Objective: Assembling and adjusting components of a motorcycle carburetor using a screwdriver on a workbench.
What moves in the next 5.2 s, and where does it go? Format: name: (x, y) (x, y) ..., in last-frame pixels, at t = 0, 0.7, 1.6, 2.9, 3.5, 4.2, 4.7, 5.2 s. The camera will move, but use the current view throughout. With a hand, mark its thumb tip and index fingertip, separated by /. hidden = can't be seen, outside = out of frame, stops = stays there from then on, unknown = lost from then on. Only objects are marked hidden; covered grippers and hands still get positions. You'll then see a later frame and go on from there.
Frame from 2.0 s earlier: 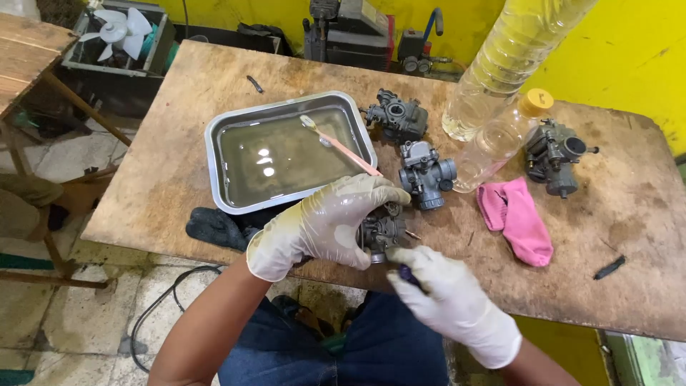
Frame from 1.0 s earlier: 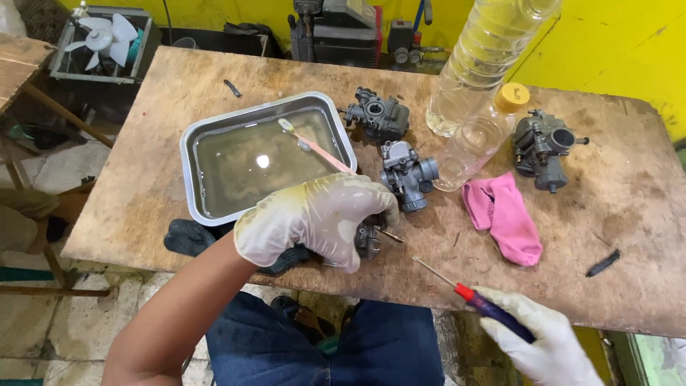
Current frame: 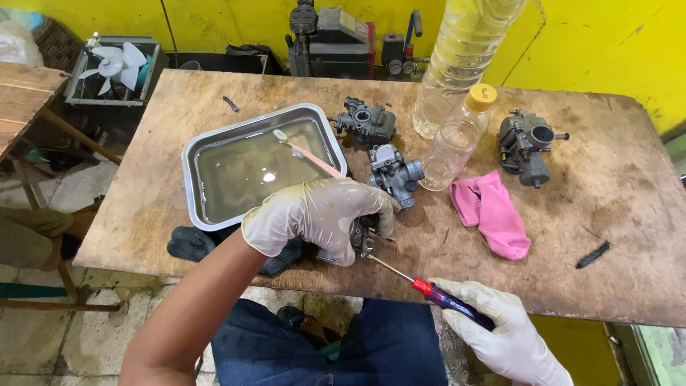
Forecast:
dirty metal carburetor with round chrome cap: (359, 238) (312, 233) (311, 230) (301, 228) (300, 221) (298, 220) (299, 225) (300, 225)
purple-handled screwdriver with red collar: (439, 296) (396, 236) (337, 199) (340, 178) (326, 171) (295, 167) (315, 177) (316, 176)
left hand: (338, 256)/(381, 235) (306, 253)/(326, 222) (302, 243)/(323, 214) (296, 239)/(310, 210) (297, 238)/(305, 209) (289, 234)/(296, 211) (290, 235)/(293, 215) (297, 233)/(295, 216)
right hand: (445, 315)/(437, 287) (399, 247)/(449, 207) (347, 201)/(360, 158) (399, 111)/(360, 131) (381, 106)/(345, 143) (336, 107)/(319, 145) (346, 137)/(358, 132) (332, 146)/(354, 102)

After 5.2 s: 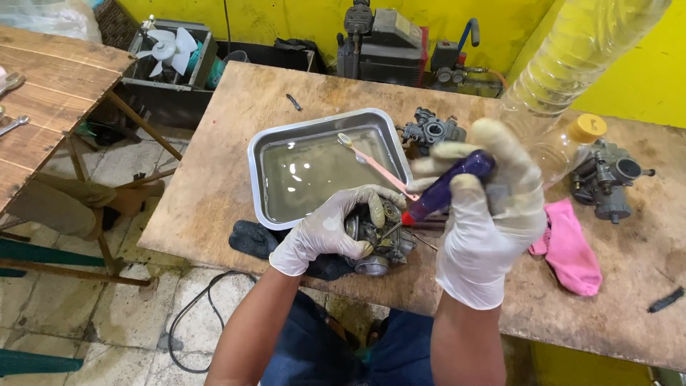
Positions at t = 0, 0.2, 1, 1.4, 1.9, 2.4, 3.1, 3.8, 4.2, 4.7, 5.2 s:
purple-handled screwdriver with red collar: (433, 199) (434, 204) (440, 205) (485, 211) (471, 215) (472, 213) (471, 213) (472, 212) (473, 210) (472, 210) (467, 221)
left hand: (372, 245)/(374, 229) (369, 249)/(371, 230) (373, 248)/(376, 229) (375, 247)/(396, 211) (376, 252)/(396, 216) stops
right hand: (459, 172)/(486, 130) (434, 185)/(483, 155) (439, 190)/(488, 148) (530, 189)/(565, 161) (505, 196)/(534, 163) (506, 190)/(537, 163) (506, 191)/(536, 164) (508, 192)/(542, 160) (511, 186)/(539, 162) (506, 187)/(535, 164) (546, 189)/(501, 191)

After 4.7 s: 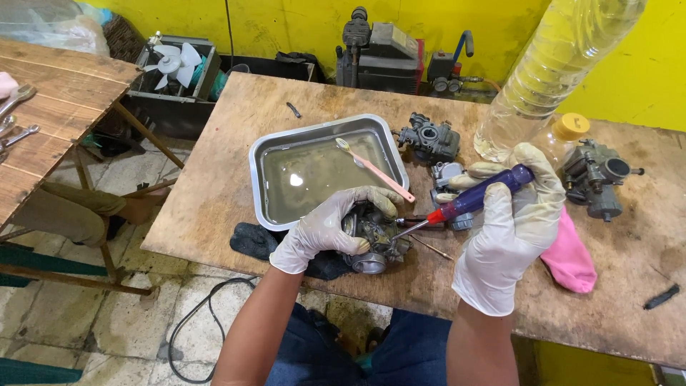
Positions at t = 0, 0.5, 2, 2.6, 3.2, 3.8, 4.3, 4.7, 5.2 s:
purple-handled screwdriver with red collar: (463, 204) (456, 210) (454, 221) (448, 214) (443, 194) (441, 192) (450, 194) (447, 193) (442, 193)
right hand: (495, 180)/(521, 158) (529, 176)/(488, 181) (492, 152)/(467, 204) (460, 159)/(483, 204) (499, 130)/(460, 171) (478, 135)/(464, 183) (479, 145)/(497, 136) (483, 164)/(494, 139) (478, 160)/(484, 139)

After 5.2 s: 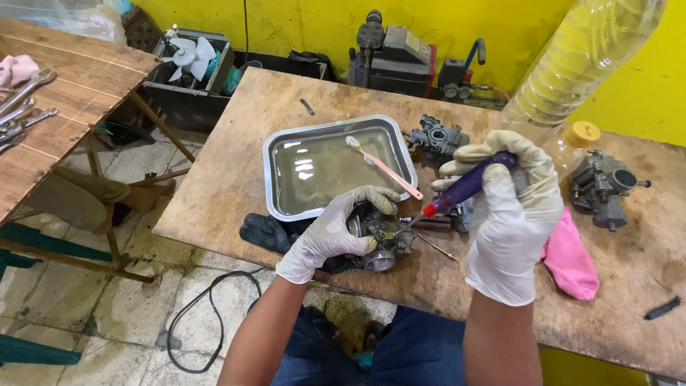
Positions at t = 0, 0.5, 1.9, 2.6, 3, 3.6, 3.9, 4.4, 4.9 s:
purple-handled screwdriver with red collar: (453, 194) (425, 221) (410, 230) (411, 229) (411, 230) (426, 217) (420, 226) stops
left hand: (371, 243)/(387, 216) (380, 245)/(388, 209) stops
right hand: (490, 163)/(497, 143) (399, 223)/(393, 217) (389, 239)/(381, 234) (389, 239)/(382, 229) (387, 240)/(380, 231) (402, 228)/(394, 218) (397, 235)/(398, 230) (395, 238)/(407, 235) (392, 240)/(407, 232)

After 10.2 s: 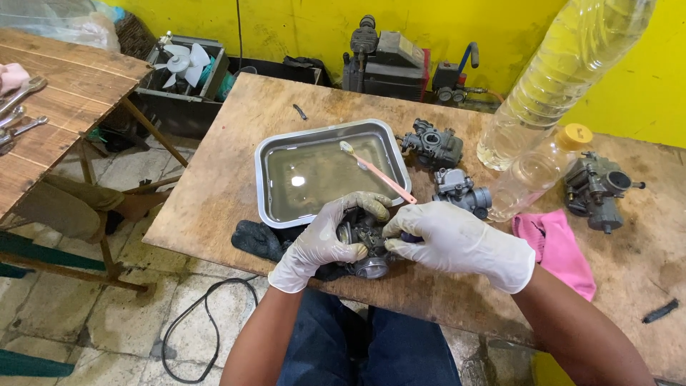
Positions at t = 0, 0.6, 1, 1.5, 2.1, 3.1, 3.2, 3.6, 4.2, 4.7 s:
right hand: (389, 247)/(389, 238) (387, 248)/(384, 238) (381, 248)/(376, 234) (376, 246)/(368, 236) (376, 244)/(368, 236) (383, 246)/(377, 231) (387, 243)/(383, 236) (380, 255)/(376, 239) (377, 252)/(375, 240) (393, 242)/(386, 231)

